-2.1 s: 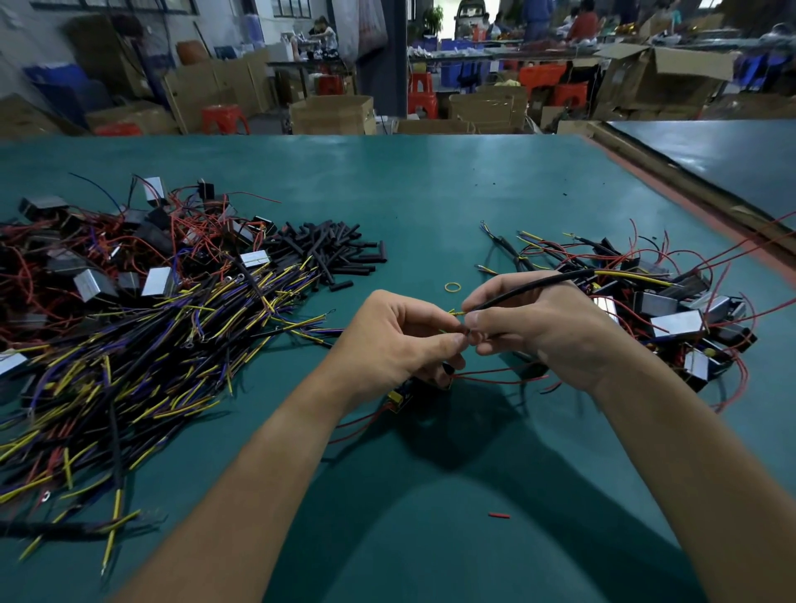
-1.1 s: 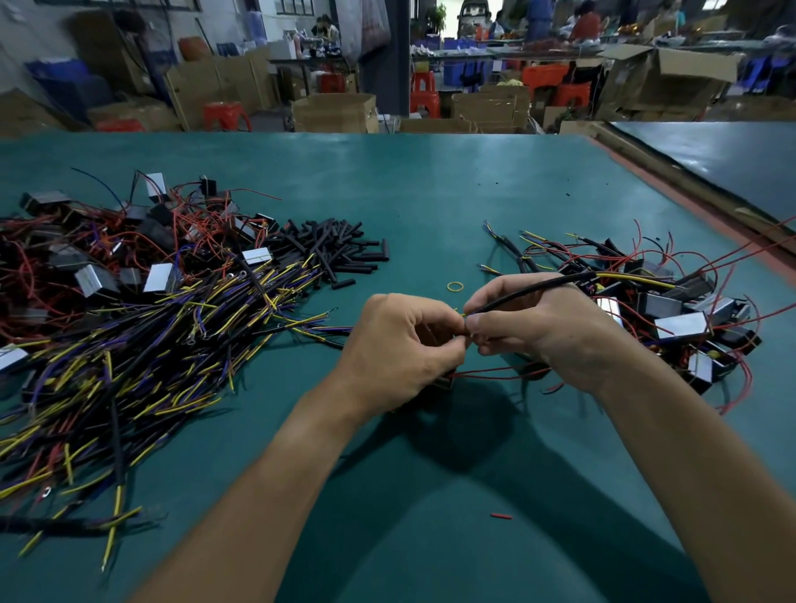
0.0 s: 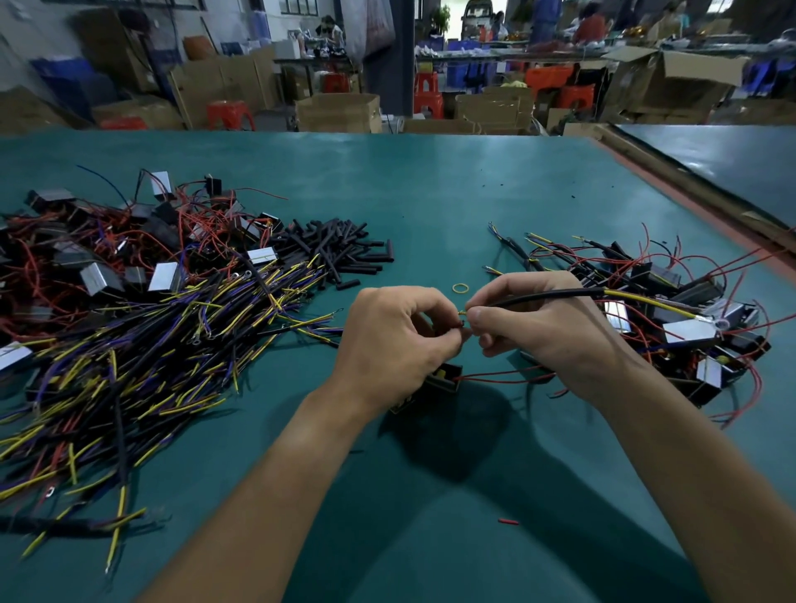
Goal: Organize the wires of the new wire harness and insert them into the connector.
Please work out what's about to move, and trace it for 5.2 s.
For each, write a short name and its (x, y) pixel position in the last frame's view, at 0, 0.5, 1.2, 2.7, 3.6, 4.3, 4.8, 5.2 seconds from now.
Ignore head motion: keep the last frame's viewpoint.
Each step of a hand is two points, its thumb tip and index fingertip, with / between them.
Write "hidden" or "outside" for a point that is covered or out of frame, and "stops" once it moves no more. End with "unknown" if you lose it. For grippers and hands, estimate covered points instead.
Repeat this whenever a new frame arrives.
left hand: (465, 328)/(459, 330) (469, 333)/(463, 333) (471, 336)/(457, 339) (473, 343)/(465, 345) (476, 341)/(469, 344) (469, 337)/(464, 341) (474, 329)/(462, 329) (470, 330)/(461, 328)
right hand: (469, 317)/(468, 318) (469, 321)/(466, 319) (468, 325)/(463, 321) (470, 334)/(485, 326) (472, 343)/(481, 332) (470, 340)/(484, 325) (467, 328)/(478, 318) (467, 327)/(477, 317)

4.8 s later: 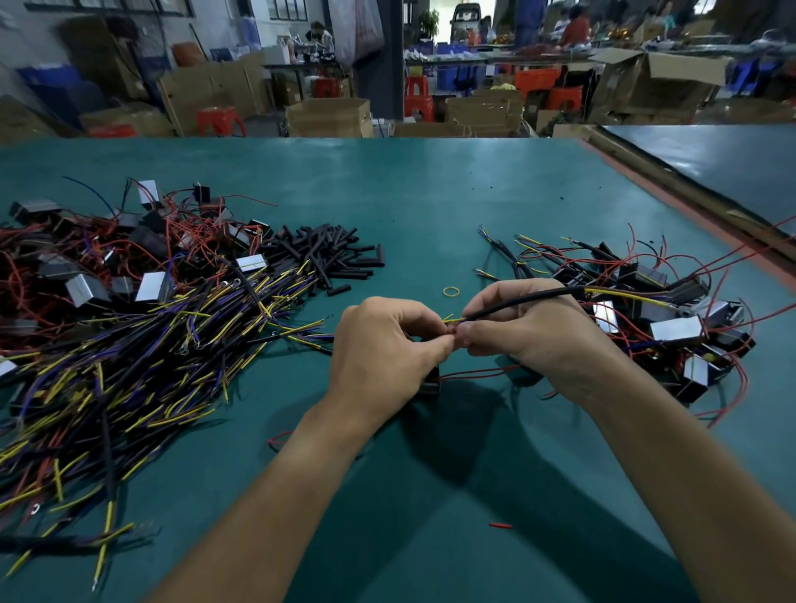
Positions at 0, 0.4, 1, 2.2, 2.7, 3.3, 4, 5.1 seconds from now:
left hand: (463, 333)/(451, 333) (459, 334)/(450, 332) (455, 337)/(450, 342) (452, 332)/(447, 347) (461, 332)/(451, 337) (450, 334)/(448, 342) (460, 350)/(424, 331) (452, 332)/(451, 334)
right hand: (456, 332)/(467, 322) (456, 331)/(466, 322) (457, 332)/(467, 324) (454, 327)/(458, 317) (468, 312)/(463, 314) (457, 320)/(463, 315) (462, 310)/(465, 308) (466, 310)/(467, 313)

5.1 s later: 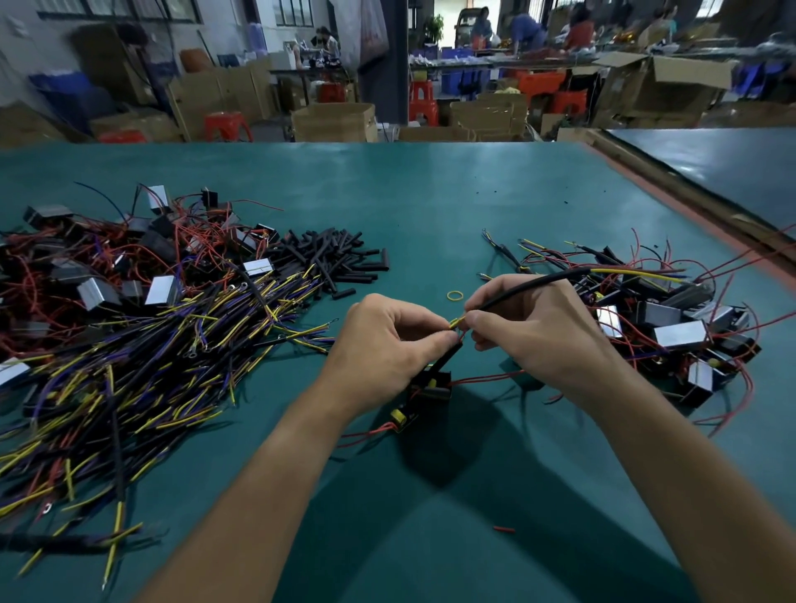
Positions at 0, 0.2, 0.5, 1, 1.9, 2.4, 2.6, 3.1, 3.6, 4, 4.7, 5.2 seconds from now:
wire harness with black sleeved cable and driver module: (463, 324) (463, 324) (459, 326) (458, 327) (460, 323) (465, 313) (463, 314) (457, 314) (456, 311) (417, 319) (428, 326) (429, 324)
left hand: (455, 337)/(454, 338) (451, 345)/(449, 334) (454, 336)/(448, 334) (461, 344)/(454, 336) (459, 341)/(458, 330) (461, 334)/(455, 324) (461, 335)/(457, 322) (458, 329)/(461, 313) (455, 313)/(462, 314) (418, 295)/(418, 295) (426, 303)/(431, 293) (425, 296)/(427, 299)
right hand: (470, 314)/(471, 317) (469, 314)/(469, 318) (465, 317)/(463, 321) (462, 321)/(458, 323) (460, 316)/(460, 320) (482, 283)/(487, 295) (478, 282)/(483, 293) (471, 293)/(472, 302) (465, 290)/(463, 294) (427, 348)/(438, 369) (439, 330)/(439, 347) (441, 331)/(452, 363)

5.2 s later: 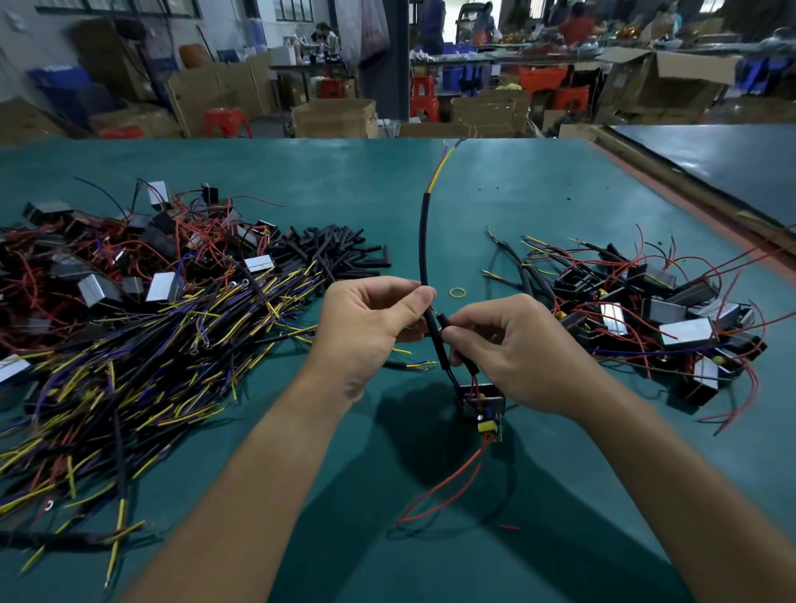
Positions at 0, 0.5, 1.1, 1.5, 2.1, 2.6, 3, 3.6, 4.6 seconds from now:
left hand: (429, 293)/(431, 296) (434, 294)/(439, 294) (437, 296)/(450, 299) (432, 295)/(442, 295) (429, 292)/(439, 289) (420, 292)/(429, 278) (422, 294)/(429, 281) (424, 290)/(427, 276) (430, 309)/(440, 296)
right hand: (445, 328)/(456, 360) (442, 322)/(453, 354) (441, 319)/(445, 339) (429, 350)/(440, 370) (437, 368)/(444, 386) (437, 356)/(461, 376) (442, 356)/(468, 377) (448, 349)/(477, 368) (461, 325)/(451, 340)

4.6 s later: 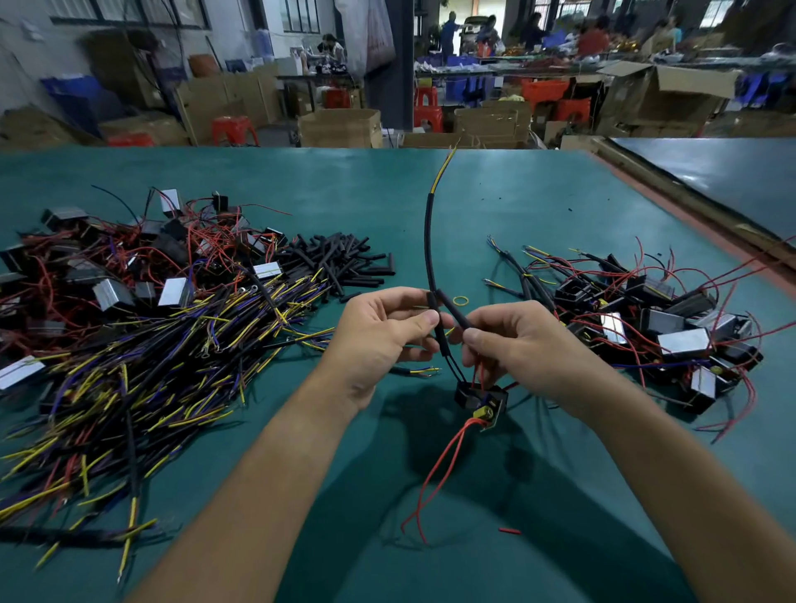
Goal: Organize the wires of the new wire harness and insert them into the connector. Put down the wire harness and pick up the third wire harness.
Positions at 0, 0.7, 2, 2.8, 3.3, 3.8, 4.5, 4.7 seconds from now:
wire harness with black sleeved cable and driver module: (442, 316) (506, 269) (569, 305) stops
grey driver module with red and blue wires: hidden hidden hidden hidden hidden hidden (227, 180) (245, 191)
left hand: (435, 317)/(444, 304) (436, 295)/(437, 293) (399, 325)/(401, 306) (224, 241)/(181, 202) (195, 237)/(193, 255) (198, 238)/(201, 244) (171, 127)/(177, 153) (224, 220)/(215, 239)
right hand: (465, 333)/(455, 347) (496, 285)/(496, 310) (495, 321)/(492, 297) (444, 363)/(439, 354) (448, 363)/(445, 370) (448, 365)/(448, 375) (447, 367)/(448, 380) (447, 368)/(450, 382)

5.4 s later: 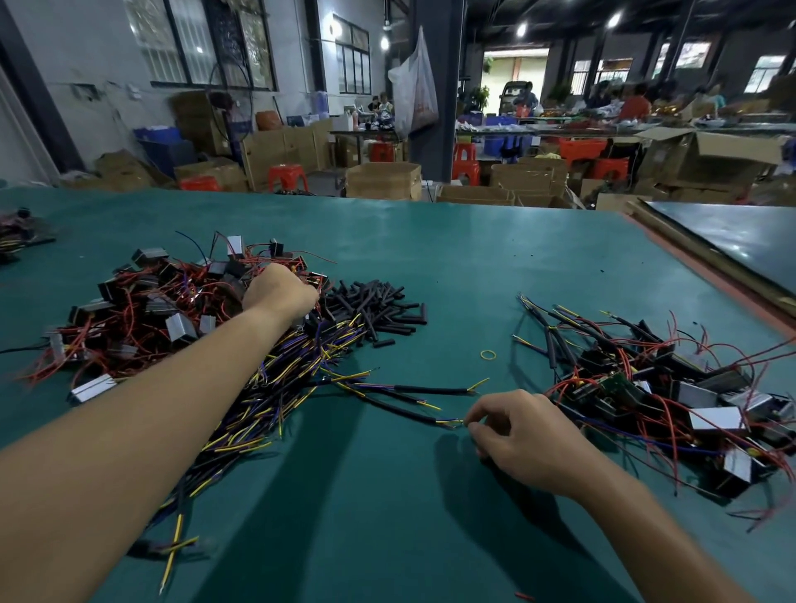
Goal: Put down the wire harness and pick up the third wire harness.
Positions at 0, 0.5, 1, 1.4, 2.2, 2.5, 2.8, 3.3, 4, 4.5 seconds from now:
grey driver module with red and blue wires: (347, 280) (371, 296) (477, 387) (488, 369) (535, 327) (525, 366) (461, 528) (466, 545) (483, 526) (479, 530)
driver module with yellow part and red wires: hidden hidden hidden hidden (444, 363) (446, 375) (446, 375) (446, 375) (478, 389) (480, 392)
black driver module with red wires: hidden hidden hidden (419, 387) (405, 348) (339, 301) (367, 338) (380, 346) stops
left hand: (314, 293)/(303, 308) (362, 240)/(366, 246) (464, 340)/(480, 362) (428, 384)/(417, 338) (424, 356)/(390, 313) (350, 314)/(333, 296) (359, 354)/(351, 325) (408, 419)/(422, 401) (421, 405)/(424, 395) (426, 392)/(411, 398)
right hand: (470, 424)/(474, 438) (474, 421)/(473, 436) (453, 399)/(454, 381) (495, 367)/(484, 364) (549, 328)/(531, 314) (540, 367)/(521, 360) (485, 527)/(456, 504) (433, 450)/(432, 421) (444, 434)/(474, 434) (451, 444)/(467, 450)

